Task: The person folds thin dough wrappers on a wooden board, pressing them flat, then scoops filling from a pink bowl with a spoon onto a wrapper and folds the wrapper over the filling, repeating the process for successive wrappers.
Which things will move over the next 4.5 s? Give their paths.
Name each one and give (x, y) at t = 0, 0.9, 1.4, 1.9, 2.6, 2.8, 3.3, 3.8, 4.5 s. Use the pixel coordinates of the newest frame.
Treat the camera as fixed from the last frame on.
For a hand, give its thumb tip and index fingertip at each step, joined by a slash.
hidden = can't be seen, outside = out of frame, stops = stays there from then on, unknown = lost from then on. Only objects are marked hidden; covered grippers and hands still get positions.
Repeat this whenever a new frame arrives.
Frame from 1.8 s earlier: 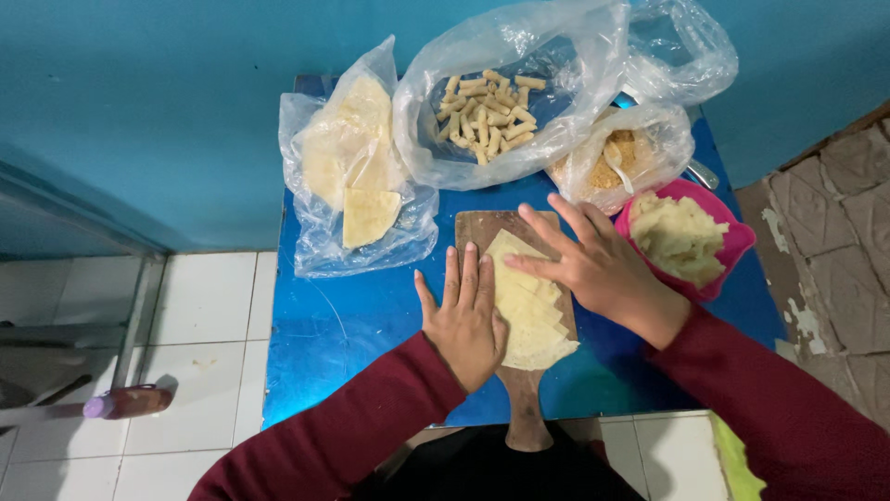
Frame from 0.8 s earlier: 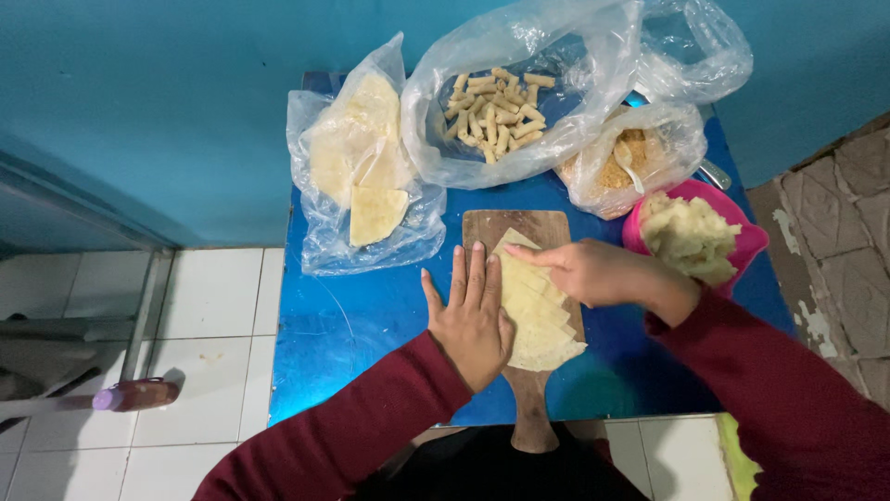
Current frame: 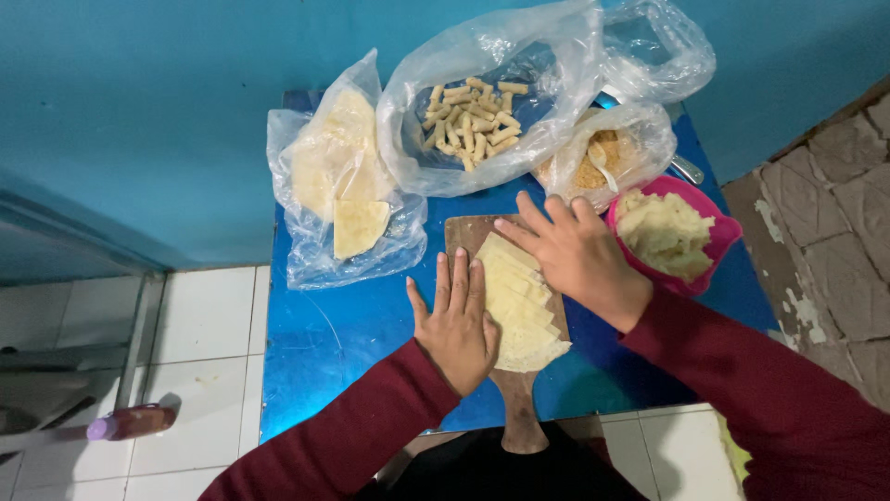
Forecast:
right hand: (541, 240)/(497, 216) (646, 284)/(652, 249) (634, 279)/(637, 260) (597, 298)/(589, 278) (554, 250)/(511, 238) (539, 269)/(488, 262) (541, 256)/(490, 238) (540, 267)/(492, 251) (548, 241)/(510, 215)

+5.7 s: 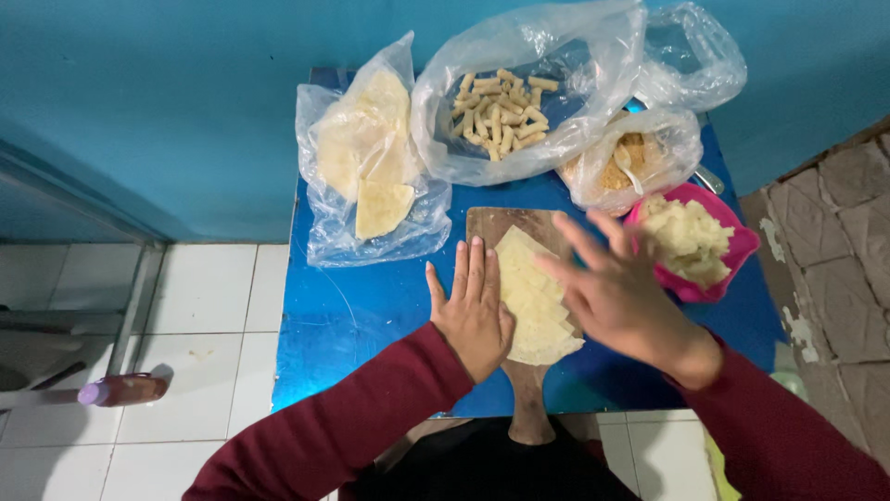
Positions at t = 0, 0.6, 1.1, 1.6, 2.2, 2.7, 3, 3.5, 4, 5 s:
right hand: (565, 289)/(534, 258) (574, 376)/(555, 338) (554, 360)/(568, 298) (543, 333)/(556, 278) (598, 294)/(550, 265) (566, 283)/(542, 243) (565, 290)/(521, 261) (577, 257)/(544, 232) (597, 269)/(570, 261) (564, 264)/(529, 230)

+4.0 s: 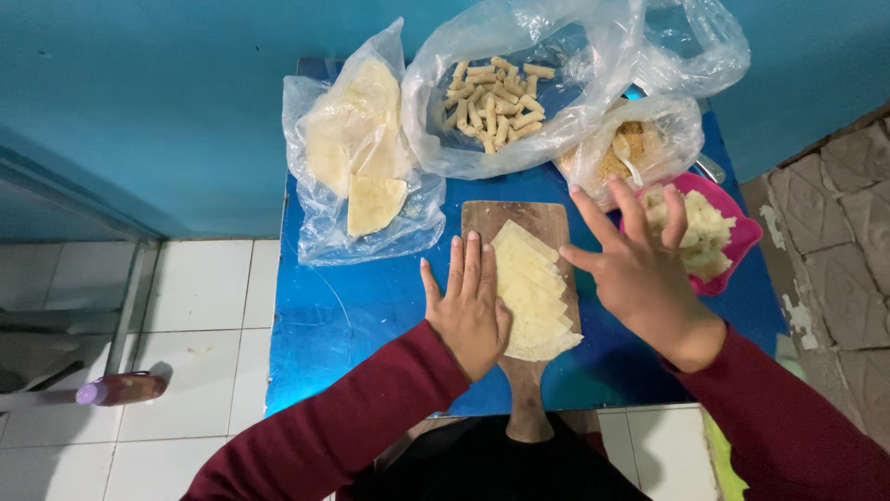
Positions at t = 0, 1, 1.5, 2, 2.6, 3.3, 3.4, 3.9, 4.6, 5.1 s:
small white plastic spoon: (626, 156) (626, 156) (626, 156) (626, 156) (626, 156) (626, 156) (631, 158) (644, 122) (652, 144) (661, 142)
left hand: (497, 305)/(482, 246) (497, 304)/(482, 246) (498, 303)/(482, 243) (496, 302)/(481, 244) (494, 303)/(479, 243) (494, 295)/(480, 237) (492, 288)/(480, 232) (491, 282)/(483, 222) (484, 265)/(481, 215) (488, 252)/(477, 273)
right hand: (596, 262)/(568, 254) (562, 257)/(526, 223) (575, 255)/(556, 243) (567, 270)/(540, 245) (572, 282)/(551, 237) (624, 186)/(647, 156) (621, 179)/(636, 150) (638, 106)/(641, 96) (664, 120)/(650, 119) (680, 111)/(663, 113)

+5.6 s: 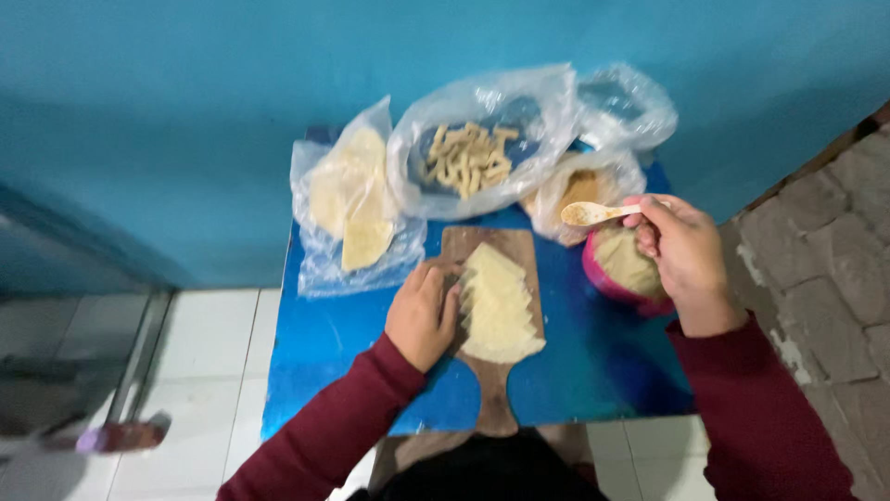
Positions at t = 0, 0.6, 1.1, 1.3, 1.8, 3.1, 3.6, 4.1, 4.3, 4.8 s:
small white plastic spoon: (602, 213) (530, 331) (555, 293) (595, 194) (581, 197) stops
thin pale dough wrapper: (502, 340) (502, 340) (505, 341) (509, 342) (509, 337) (502, 335) (500, 327) (496, 325) (496, 315) (491, 309)
left hand: (453, 290)/(453, 274) (480, 346)/(463, 340) (481, 346)/(467, 343) (487, 344)/(474, 336) (493, 343)/(498, 321) (497, 347)/(490, 342) (489, 341)/(489, 339) (492, 339)/(490, 335) (489, 331)/(495, 327) (488, 333)/(488, 328)
right hand: (644, 196)/(626, 201) (565, 337)/(555, 329) (580, 332)/(564, 322) (601, 214)/(596, 201) (541, 346)/(551, 334) (512, 341)/(514, 337) (513, 344)/(504, 335) (510, 340)/(509, 334) (511, 334)/(510, 326) (513, 331)/(503, 322)

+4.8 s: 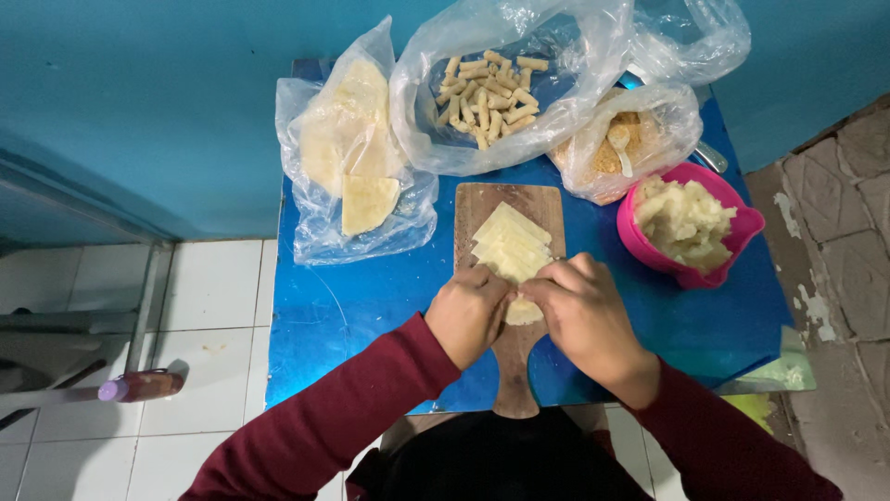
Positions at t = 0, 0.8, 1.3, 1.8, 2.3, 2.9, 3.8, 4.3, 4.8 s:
small white plastic spoon: (622, 146) (622, 146) (625, 154) (628, 160) (643, 117) (641, 130) (646, 139) (656, 137) (564, 266)
thin pale dough wrapper: (517, 289) (517, 263) (532, 159) hidden hidden hidden hidden hidden hidden
left hand: (507, 300)/(507, 295) (508, 296)/(499, 271) (509, 294)/(499, 274) (509, 292)/(502, 275) (507, 291)/(497, 276) (507, 290)/(496, 277) (505, 286)/(492, 277) (501, 285)/(492, 276) (493, 297)/(475, 293)
right hand: (535, 300)/(524, 290) (528, 293)/(521, 270) (543, 164)/(539, 162) (614, 200)/(616, 157) (634, 112)/(637, 101) (659, 117)/(653, 115) (672, 122)/(654, 120) (694, 120)/(680, 117) (606, 257)/(589, 254)

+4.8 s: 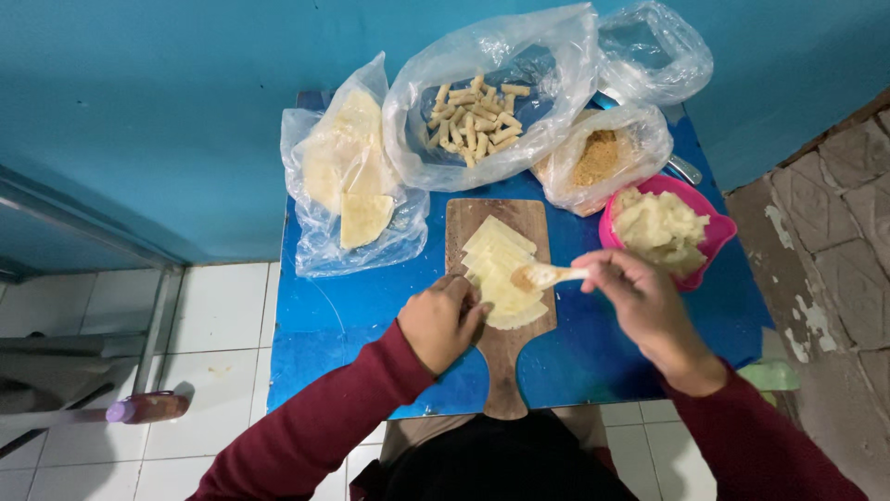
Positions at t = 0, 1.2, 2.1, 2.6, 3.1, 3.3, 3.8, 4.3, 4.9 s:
small white plastic spoon: (552, 276) (606, 141) (609, 151) stops
thin pale dough wrapper: (512, 306) (519, 308) (516, 309) (515, 311) (514, 302) (515, 302) (510, 302) (511, 289) (505, 286)
left hand: (485, 307)/(467, 304) (500, 306)/(499, 287) (504, 314)/(515, 279) (504, 316)/(510, 305) (506, 308)/(505, 301) (506, 305)/(500, 297) (505, 307)/(501, 296) (497, 296)/(501, 293) (498, 292)/(492, 285)
right hand: (591, 266)/(576, 264) (607, 188)/(612, 151) (536, 310)/(542, 294) (536, 328)/(528, 308) (525, 315)/(533, 308) (524, 300)/(535, 300) (519, 308)/(518, 302) (523, 292)/(521, 288) (519, 290)/(515, 286)

